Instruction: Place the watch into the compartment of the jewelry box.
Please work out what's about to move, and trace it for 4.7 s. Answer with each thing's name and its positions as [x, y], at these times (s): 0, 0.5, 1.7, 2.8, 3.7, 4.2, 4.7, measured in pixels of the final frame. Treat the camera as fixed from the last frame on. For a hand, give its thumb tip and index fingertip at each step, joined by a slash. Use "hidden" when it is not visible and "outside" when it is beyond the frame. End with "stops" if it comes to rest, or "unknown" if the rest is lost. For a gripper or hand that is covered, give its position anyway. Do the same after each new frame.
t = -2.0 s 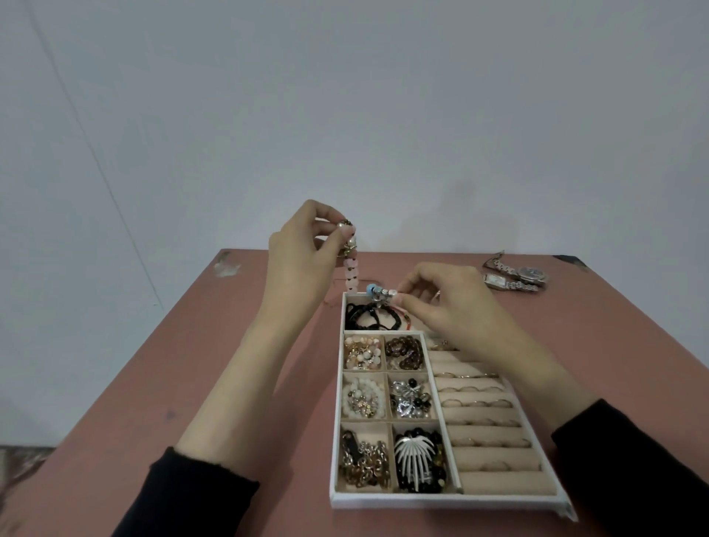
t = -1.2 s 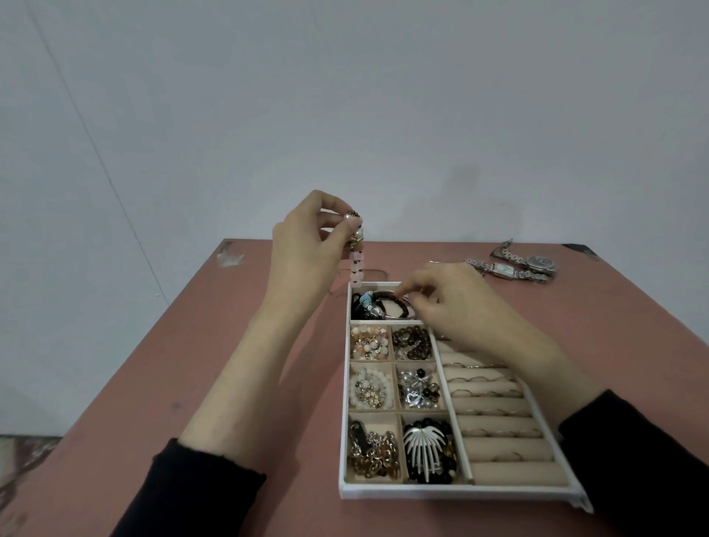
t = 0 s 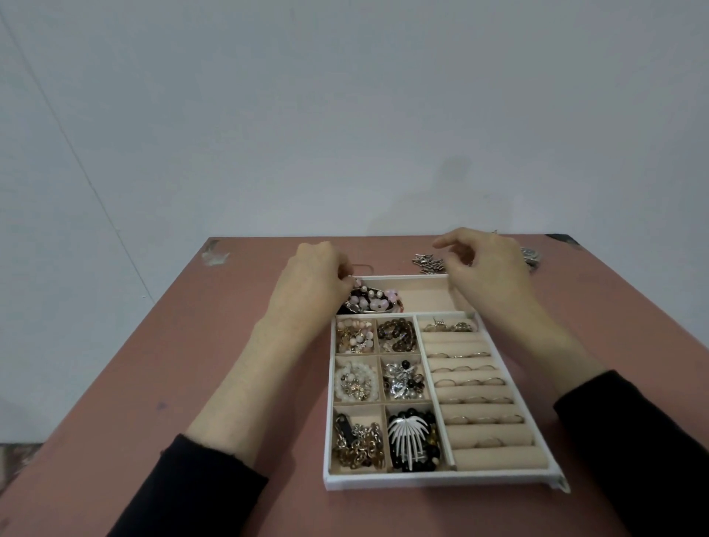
silver link chain necklace: [430, 264] [430, 264] [449, 261] [534, 187] [490, 121] [450, 207] [416, 270]
left hand: [351, 272]/[352, 267] [370, 247]/[362, 273] [359, 250]/[364, 250] [434, 201]/[439, 205] outside [431, 76]/[453, 79] [405, 193]/[418, 199]
right hand: [451, 252]/[430, 244] [472, 240]/[449, 234] [462, 237]/[459, 243] [645, 47]/[637, 40] [464, 219]/[458, 212] [455, 267]/[443, 255] [490, 270]/[478, 257]

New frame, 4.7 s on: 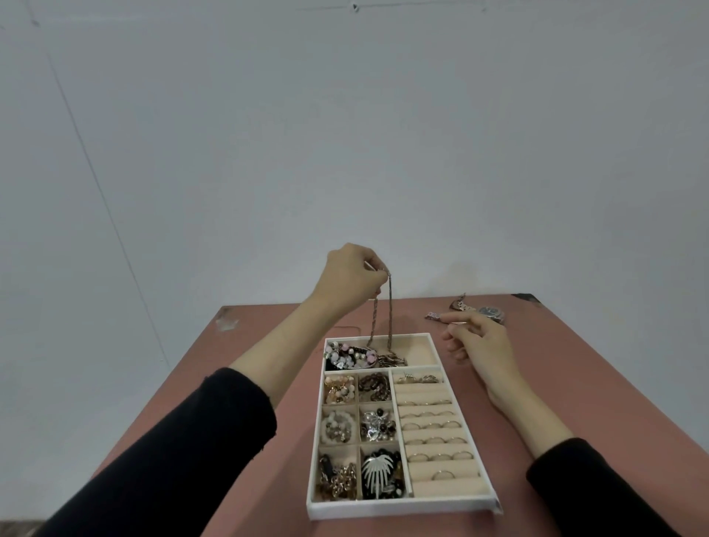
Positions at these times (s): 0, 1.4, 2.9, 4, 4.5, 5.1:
silver link chain necklace: [383, 332] [385, 357] stops
silver watch with rectangular white face: [448, 320] [450, 319] [391, 328] [391, 321] [385, 324] [384, 327]
left hand: [375, 272]/[385, 276] [365, 332]/[381, 328] [366, 301]/[367, 299] [382, 324]/[385, 314] [369, 305]/[373, 296] [379, 317]/[383, 293]
right hand: [452, 329]/[441, 319] [455, 323]/[458, 323] [393, 307]/[389, 298] [398, 287]/[410, 302] [399, 305]/[407, 322] [380, 309]/[374, 320]

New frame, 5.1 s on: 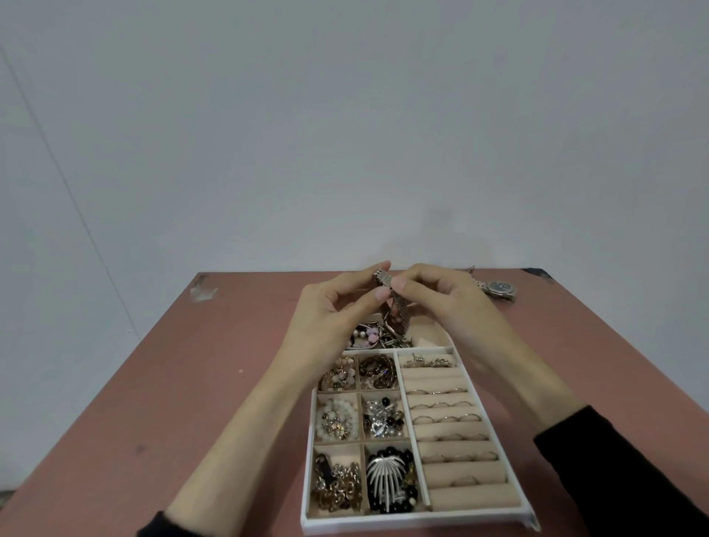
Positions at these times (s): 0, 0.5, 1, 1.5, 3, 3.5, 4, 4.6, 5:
silver watch with rectangular white face: [394, 303] [387, 306] [384, 314] [403, 318] [413, 319] [415, 325] stops
silver watch with round dark face: [498, 288] [498, 288] [498, 288] [498, 288] [498, 288] [491, 286] [486, 285] [422, 260] [404, 279]
left hand: [389, 291]/[394, 262] [388, 286]/[396, 260] [387, 291]/[387, 277] [388, 299]/[392, 279] [394, 302]/[374, 318] [377, 290]/[365, 289] [377, 296]/[375, 290] [405, 281]/[382, 242] [360, 260]/[377, 258]
right hand: [390, 281]/[382, 295] [387, 290]/[380, 288] [392, 292]/[390, 297] [406, 290]/[394, 295] [429, 309]/[423, 316] [458, 288]/[453, 288] [500, 296]/[497, 294] [414, 245]/[412, 225] [421, 275]/[426, 260]

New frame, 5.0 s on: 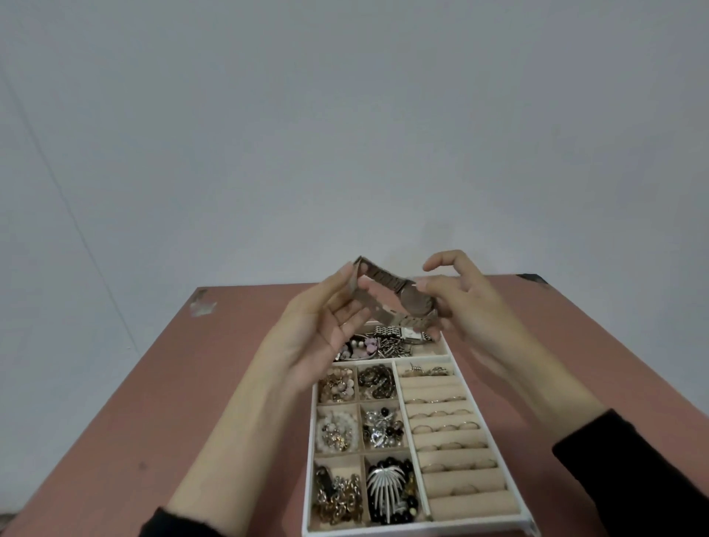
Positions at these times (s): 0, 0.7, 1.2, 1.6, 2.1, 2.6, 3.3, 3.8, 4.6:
silver watch with round dark face: [397, 291] [357, 287] [383, 294] [398, 299] [412, 310] [399, 310] [401, 336] [408, 341] [396, 331]
white jewelry box: [403, 425] [403, 425] [403, 425] [403, 425] [403, 425] [403, 425] [403, 425] [403, 425] [407, 409]
left hand: [355, 273]/[372, 270] [350, 271]/[340, 256] [363, 272]/[380, 265] [378, 277]/[402, 277] [379, 284]/[387, 271] [380, 291]/[377, 273] [392, 318]/[369, 339] [391, 323]/[371, 328] [358, 314]/[359, 314]
right hand: [416, 285]/[420, 270] [368, 315]/[368, 312] [393, 284]/[395, 285] [401, 280]/[393, 284] [415, 281]/[415, 290] [414, 288]/[393, 282] [413, 318]/[423, 339] [421, 326]/[429, 340] [444, 299]/[440, 303]

